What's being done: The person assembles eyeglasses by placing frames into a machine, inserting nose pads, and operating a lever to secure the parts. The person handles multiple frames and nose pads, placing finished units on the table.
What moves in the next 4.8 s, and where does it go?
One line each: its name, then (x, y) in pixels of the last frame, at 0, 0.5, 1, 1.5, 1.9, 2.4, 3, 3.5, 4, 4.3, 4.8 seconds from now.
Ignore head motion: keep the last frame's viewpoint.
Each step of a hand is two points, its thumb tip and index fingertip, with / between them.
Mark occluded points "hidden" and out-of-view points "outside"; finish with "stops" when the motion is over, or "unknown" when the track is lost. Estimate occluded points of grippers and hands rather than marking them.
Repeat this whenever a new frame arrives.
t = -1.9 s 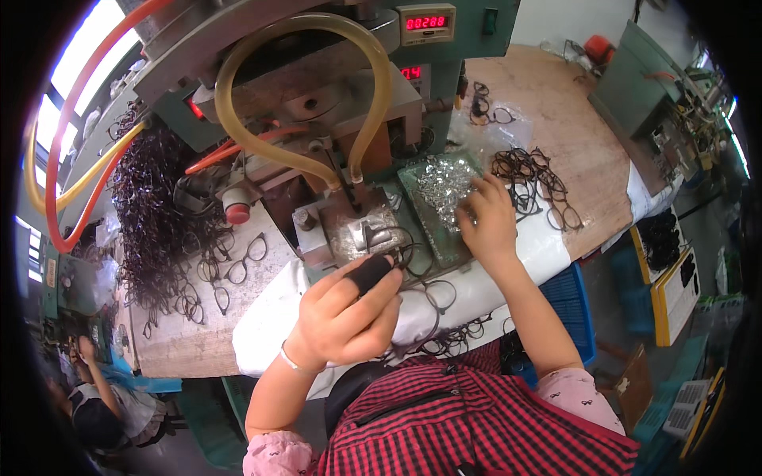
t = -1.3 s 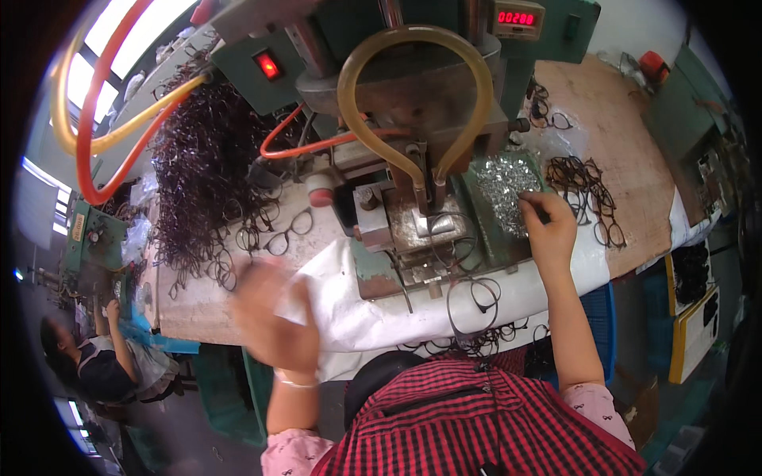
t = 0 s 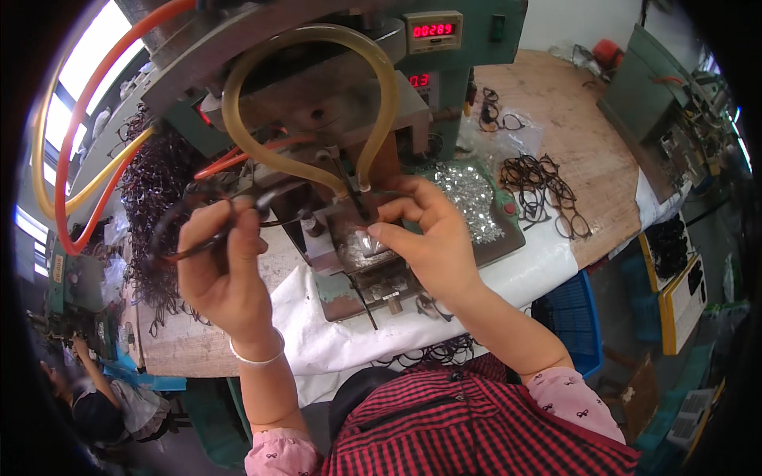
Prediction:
dark eyeglass frame: (226, 220) (401, 260) (399, 261) (399, 261) (399, 261) hidden hidden hidden hidden hidden hidden
dark eyeglass frame: hidden (218, 291) (218, 291) (215, 305) (288, 273) (203, 231) (407, 260) (398, 261) (398, 261) (398, 261) hidden
dark eyeglass frame: hidden hidden hidden hidden (240, 281) (240, 281) (240, 281) (240, 281) (240, 281) (264, 276) (288, 285)
small silver metal insert: hidden hidden hidden (465, 207) (385, 217) (369, 233) hidden hidden hidden hidden hidden
small silver metal insert: hidden hidden hidden hidden hidden hidden hidden (469, 186) (458, 225) (384, 219) hidden
left hand: (246, 231)/(229, 216) (388, 265)/(417, 282) (345, 319)/(353, 318) (221, 300)/(219, 299) (269, 278)/(281, 268) (210, 240)/(215, 218) (392, 269)/(415, 285) (201, 287)/(193, 282) (240, 265)/(238, 267) (249, 267)/(249, 268) (295, 281)/(289, 281)
right hand: (374, 234)/(382, 187) (469, 213)/(473, 208) (450, 200)/(450, 191) (470, 213)/(468, 204) (396, 223)/(397, 199) (380, 239)/(384, 194) (454, 219)/(452, 209) (472, 193)/(470, 186) (463, 230)/(463, 219) (392, 223)/(398, 195) (424, 236)/(418, 203)

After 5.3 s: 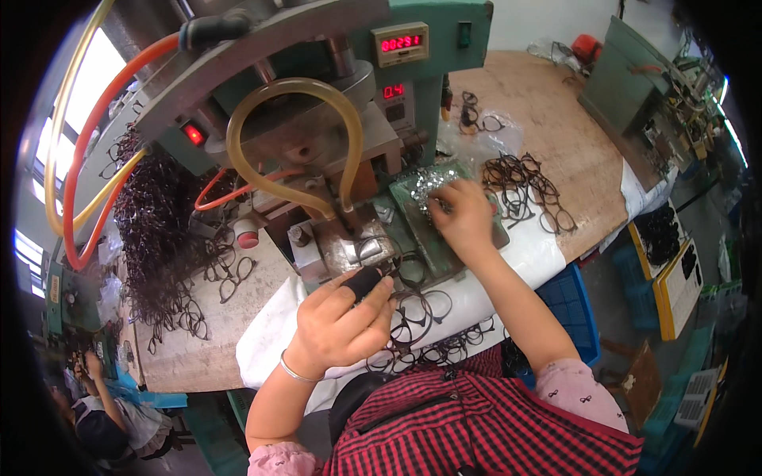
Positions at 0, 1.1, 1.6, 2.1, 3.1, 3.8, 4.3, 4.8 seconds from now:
dark eyeglass frame: (236, 277) (243, 303) (229, 244) (390, 262) (380, 262) (380, 262) hidden hidden
dark eyeglass frame: hidden hidden hidden hidden (231, 261) (221, 288) (390, 262) (400, 251)
small silver metal insert: hidden (418, 229) (350, 238) hidden hidden hidden hidden hidden
small silver metal insert: hidden hidden hidden hidden (449, 213) (359, 232) hidden hidden
left hand: (383, 297)/(384, 306) (244, 309)/(242, 303) (204, 265)/(199, 261) (394, 300)/(384, 310) (243, 254)/(239, 261) (214, 290)/(203, 283) (369, 302)/(362, 308) (402, 303)/(389, 308)
right hand: (435, 203)/(436, 198) (424, 234)/(420, 222) (357, 235)/(364, 200) (450, 219)/(452, 213) (458, 215)/(457, 208) (365, 232)/(371, 197) (444, 220)/(446, 204) (465, 200)/(461, 193)

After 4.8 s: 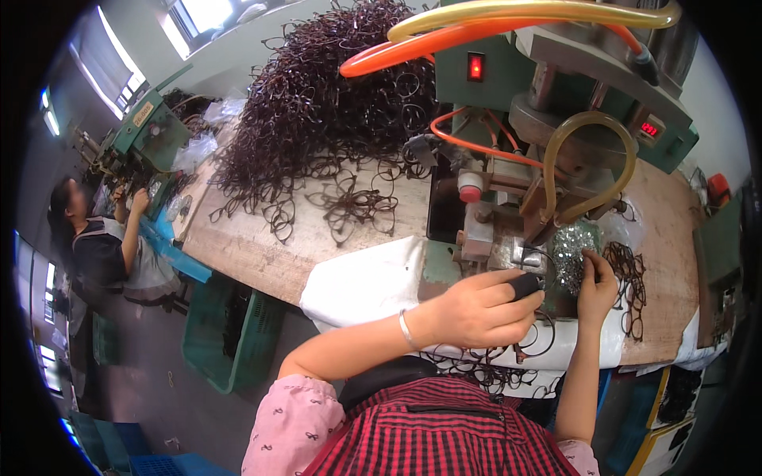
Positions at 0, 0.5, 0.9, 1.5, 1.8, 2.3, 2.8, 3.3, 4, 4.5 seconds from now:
dark brown eyeglass frame: hidden (321, 179) (303, 156) (389, 147) (396, 205) (409, 159) (395, 208) (515, 281) (533, 280) (533, 280)
tangled bunch of eyeglass frames: (355, 207) (355, 207) (355, 207) (355, 207) (355, 207) (355, 207) (355, 207) (355, 207) (355, 207) (326, 154)
small silver metal insert: hidden hidden (577, 276) (524, 240) (516, 240) (520, 241) hidden hidden hidden hidden
left hand: (524, 317)/(516, 317) (333, 181)/(321, 188) (307, 147)/(309, 142) (431, 179)/(430, 167) (447, 220)/(435, 201) (440, 167)/(436, 151) (459, 230)/(446, 218) (499, 307)/(500, 309) (385, 210)/(379, 199) (312, 136)/(310, 140)
right hand: (587, 263)/(586, 254) (566, 253)/(567, 246) (578, 282)/(580, 270) (526, 247)/(548, 213) (523, 245)/(545, 215) (525, 245)/(549, 219) (524, 255)/(534, 241) (572, 274)/(579, 269) (582, 269)/(584, 261) (591, 285)/(594, 277)

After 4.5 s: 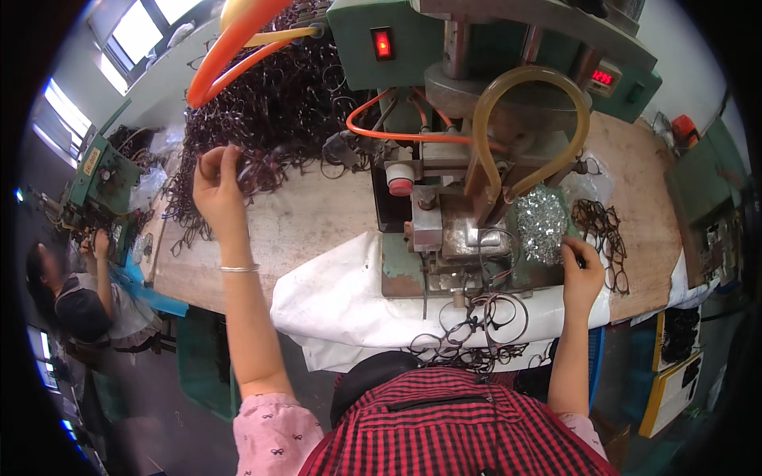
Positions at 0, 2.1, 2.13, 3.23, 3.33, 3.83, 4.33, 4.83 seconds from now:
dark brown eyeglass frame: hidden (302, 202) (291, 189) (321, 235) (318, 237) (285, 233) (268, 230) (368, 161)
small silver metal insert: hidden hidden hidden (498, 214) (493, 213) (495, 218) (478, 219) (465, 218)
left hand: (240, 156)/(240, 160) (295, 216)/(292, 214) (285, 201)/(280, 202) (300, 217)/(303, 212) (308, 230)/(312, 225) (281, 229)/(275, 234) (245, 243)/(238, 229) (339, 168)/(334, 152)
right hand: (561, 247)/(563, 239) (535, 223)/(535, 214) (538, 224)/(538, 215) (501, 222)/(510, 203) (497, 221)/(510, 196) (503, 224)/(518, 194) (483, 223)/(506, 189) (473, 222)/(491, 188)

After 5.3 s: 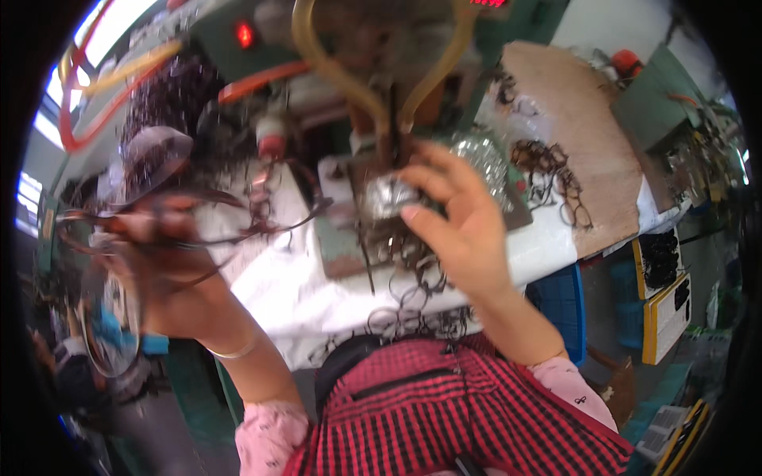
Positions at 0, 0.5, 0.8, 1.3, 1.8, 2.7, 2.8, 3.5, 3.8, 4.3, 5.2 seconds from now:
dark brown eyeglass frame: (179, 226) (280, 217) (339, 214) (415, 211) (423, 211) (420, 219) (420, 219) hidden hidden hidden hidden
dark eyeglass frame: hidden hidden hidden hidden hidden (228, 236) (263, 219) (359, 265) (427, 214) (420, 214) (420, 214)
small bunch of dark eyeglass frames: hidden hidden hidden hidden hidden hidden hidden (277, 205) (277, 205) (277, 205) (258, 218)
small silver metal insert: hidden hidden hidden hidden hidden (481, 209) (430, 174) hidden hidden hidden hidden
small silver metal insert: hidden hidden hidden hidden hidden hidden hidden hidden hidden (495, 176) (414, 168)
left hand: (132, 230)/(134, 204) (337, 348)/(326, 349) (345, 357)/(331, 357) (411, 259)/(415, 266) (414, 272)/(421, 270) (240, 242)/(241, 241) (261, 220)/(269, 222) (343, 236)/(376, 233) (413, 221)/(446, 242) (352, 260)/(354, 258) (250, 223)/(250, 224)
right hand: (412, 203)/(425, 146) (525, 217)/(529, 203) (490, 194)/(494, 188) (489, 176)/(488, 171) (465, 171)/(463, 161) (489, 213)/(488, 202) (442, 187)/(443, 165) (459, 194)/(462, 166) (491, 181)/(495, 176) (499, 183)/(502, 175) (427, 173)/(427, 150)

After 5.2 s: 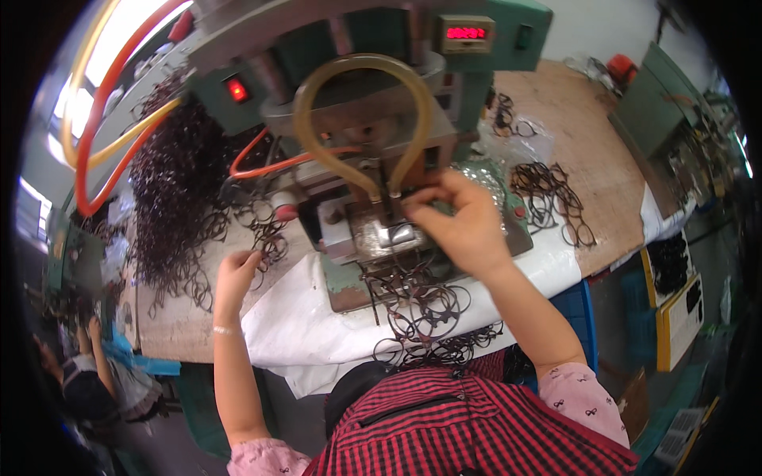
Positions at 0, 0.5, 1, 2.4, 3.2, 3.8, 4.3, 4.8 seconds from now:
small bunch of dark eyeglass frames: (264, 252) (222, 273) (409, 274) (425, 332) (354, 304) (396, 277) (399, 271) (392, 271)
small silver metal insert: (405, 206) (391, 225) hidden hidden hidden hidden hidden hidden
left hand: (257, 257)/(257, 258) (205, 279)/(207, 264) (401, 289)/(402, 288) (419, 360)/(429, 348) (387, 338)/(370, 336) (439, 301)/(462, 293) (436, 291)/(464, 286) (435, 298)/(467, 294)
right hand: (417, 210)/(417, 187) (395, 231)/(405, 181) (475, 214)/(479, 208) (414, 219)/(420, 188) (427, 232)/(426, 199) (481, 226)/(482, 221) (488, 218)/(488, 213) (497, 206)/(496, 198)

